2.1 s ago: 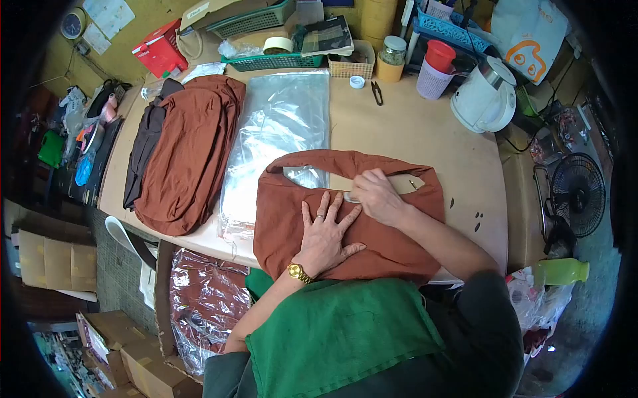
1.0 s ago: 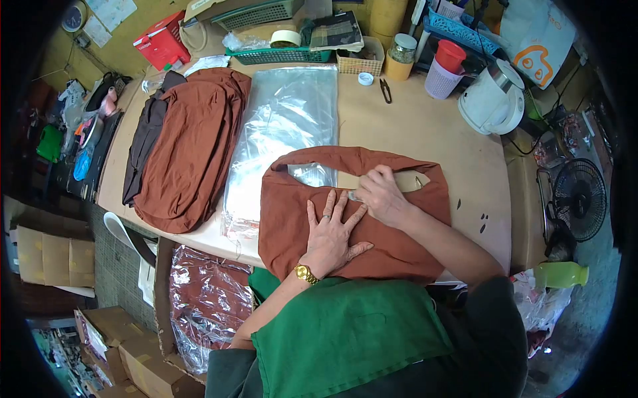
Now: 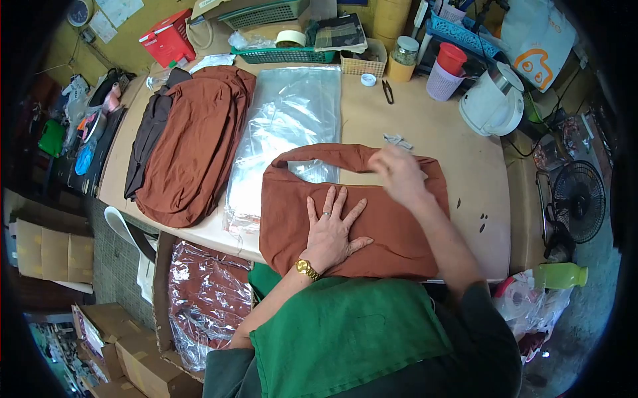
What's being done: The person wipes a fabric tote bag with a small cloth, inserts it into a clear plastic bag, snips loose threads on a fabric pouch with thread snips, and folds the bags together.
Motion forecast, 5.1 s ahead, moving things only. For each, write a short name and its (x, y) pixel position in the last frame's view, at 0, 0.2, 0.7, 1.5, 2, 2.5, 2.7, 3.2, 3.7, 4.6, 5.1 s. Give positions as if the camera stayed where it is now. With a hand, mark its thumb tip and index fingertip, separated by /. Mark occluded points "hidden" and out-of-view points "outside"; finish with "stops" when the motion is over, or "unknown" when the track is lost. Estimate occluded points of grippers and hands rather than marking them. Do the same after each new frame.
small grey wiping cloth: (398, 142) (398, 142) (398, 142) (360, 181) (379, 193) (426, 187) (363, 194) (351, 191) (357, 191) (399, 167) (396, 172)
right hand: (378, 163)/(377, 159) (361, 186)/(365, 185) (360, 179)/(362, 180) (371, 179)/(369, 177) (388, 193)/(381, 194) (435, 188)/(431, 185) (377, 195)/(372, 197) (359, 189)/(356, 191) (362, 190)/(363, 192) (402, 169)/(403, 169) (398, 173)/(398, 174)

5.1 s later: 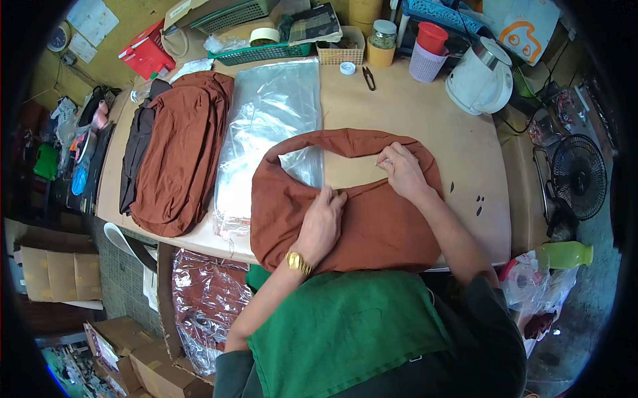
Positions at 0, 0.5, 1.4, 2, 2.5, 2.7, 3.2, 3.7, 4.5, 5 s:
rust-brown fabric tote bag: (348, 218) (348, 225) (348, 225) (349, 231) (383, 232) stops
small grey wiping cloth: (382, 160) (351, 200) (344, 200) (361, 204) (332, 186) (314, 192) (318, 189) (323, 186) (318, 184) (311, 182)
left hand: (337, 213)/(343, 194) (337, 231)/(343, 205) (336, 230)/(340, 205) (290, 183)/(289, 180) (325, 210)/(313, 179) (326, 210)/(314, 176) (325, 212)/(310, 178) (333, 205)/(312, 176) (328, 211)/(310, 175) (326, 215)/(311, 178)
right hand: (384, 162)/(384, 162) (359, 201)/(356, 202) (353, 197)/(350, 198) (373, 206)/(369, 207) (342, 188)/(345, 187) (318, 191)/(320, 190) (320, 185)/(320, 184) (332, 188)/(335, 187) (327, 188)/(327, 188) (320, 185)/(320, 184)

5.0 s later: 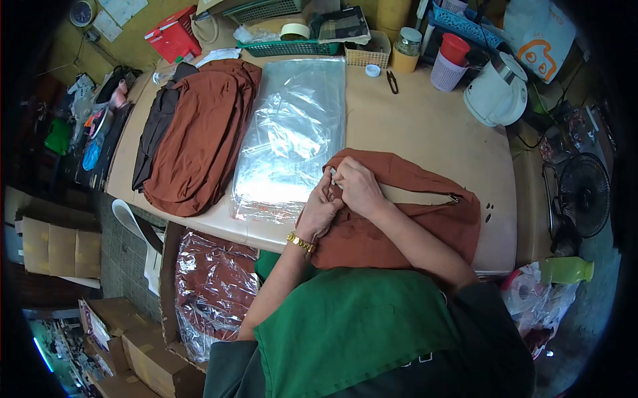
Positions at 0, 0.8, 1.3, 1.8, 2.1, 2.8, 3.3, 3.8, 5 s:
rust-brown fabric tote bag: (393, 228) (354, 205) (350, 213) (353, 220) (349, 223) (345, 224) (345, 222) (343, 219) (381, 195)
small grey wiping cloth: (333, 173) (361, 143) (380, 124) (412, 147) (380, 181) (389, 164) (391, 171) (380, 179) (388, 88)
left hand: (344, 207)/(331, 170) (376, 180)/(369, 149) (381, 160)/(374, 164) (383, 196)/(386, 181) (380, 190)/(368, 164) (377, 185)/(364, 161) (377, 187)/(364, 162) (377, 188)/(367, 160) (351, 201)/(350, 169)
right hand: (341, 177)/(342, 176) (403, 137)/(403, 126) (370, 129)/(367, 126) (406, 153)/(406, 146) (385, 180)/(385, 169) (391, 166)/(394, 165) (387, 170)/(390, 167) (384, 177)/(384, 172) (419, 185)/(428, 159)

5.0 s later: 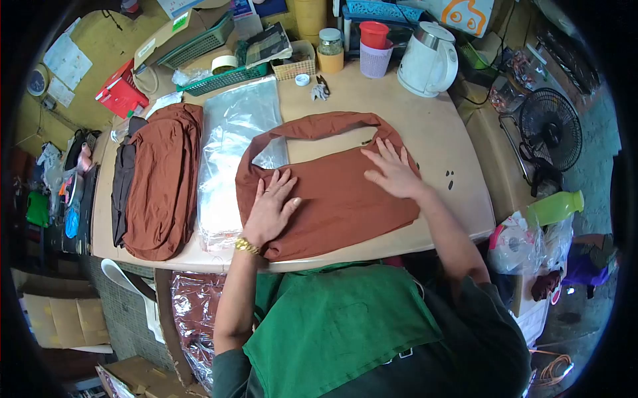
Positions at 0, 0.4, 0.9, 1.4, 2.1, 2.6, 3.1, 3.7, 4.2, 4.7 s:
rust-brown fabric tote bag: (330, 194) (330, 193) (330, 194) (322, 194) (326, 190) (322, 190) (317, 191) (315, 188) (304, 193) (301, 197)
left hand: (301, 207)/(294, 178) (276, 257)/(278, 239) (275, 247)/(271, 242) (249, 214)/(247, 220) (247, 209)/(246, 211) (250, 212)/(251, 217) (319, 225)/(297, 184) (265, 236)/(266, 235) (316, 222)/(313, 213) (205, 239)/(197, 231)
right hand: (366, 174)/(370, 147) (402, 218)/(400, 209) (406, 193)/(408, 191) (409, 176)/(412, 177) (410, 207)/(423, 191) (403, 171)/(405, 174) (345, 211)/(346, 174) (397, 205)/(396, 207) (341, 217)/(335, 184) (346, 225)/(336, 191)

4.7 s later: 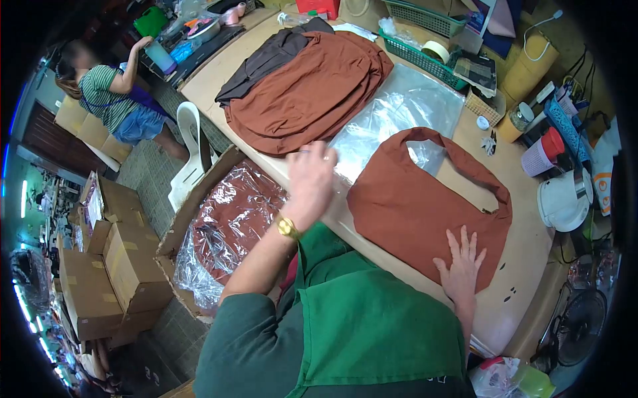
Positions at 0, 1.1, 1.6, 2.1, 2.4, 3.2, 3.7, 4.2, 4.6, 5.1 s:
rust-brown fabric tote bag: (425, 212) (429, 221) (431, 221) (430, 222) (433, 222) (440, 223) (437, 225) (440, 230) (438, 244) (441, 238)
left hand: (333, 174)/(334, 162) (355, 219)/(344, 210) (357, 210)/(359, 210) (356, 218)/(347, 192) (362, 224)/(350, 200) (362, 239)/(356, 211) (363, 212)/(370, 198) (405, 254)/(420, 225) (417, 156)/(424, 137) (382, 158)/(388, 159)

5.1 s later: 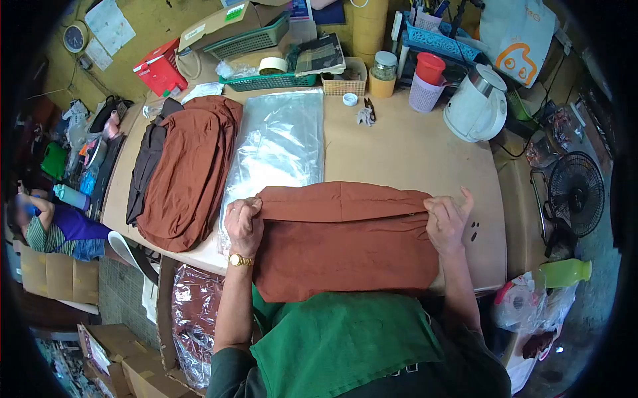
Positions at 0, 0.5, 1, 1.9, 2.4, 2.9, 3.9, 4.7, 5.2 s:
rust-brown fabric tote bag: (346, 245) (341, 258) (329, 263) (347, 253) (358, 242) (362, 232) (383, 215) stops
left hand: (255, 208)/(258, 208) (273, 229)/(276, 232) (296, 250)/(276, 244) (366, 210)/(369, 218) (349, 194)/(361, 187) (349, 237)/(344, 198) (250, 242)/(245, 235) (269, 188)/(258, 162) (263, 228)/(260, 225)
right hand: (433, 203)/(429, 207) (401, 217)/(400, 193) (317, 185)/(341, 191) (365, 188)/(369, 198) (407, 165)/(405, 169) (393, 229)/(407, 196) (390, 250)/(398, 214) (248, 212)/(249, 209) (277, 246)/(265, 220)

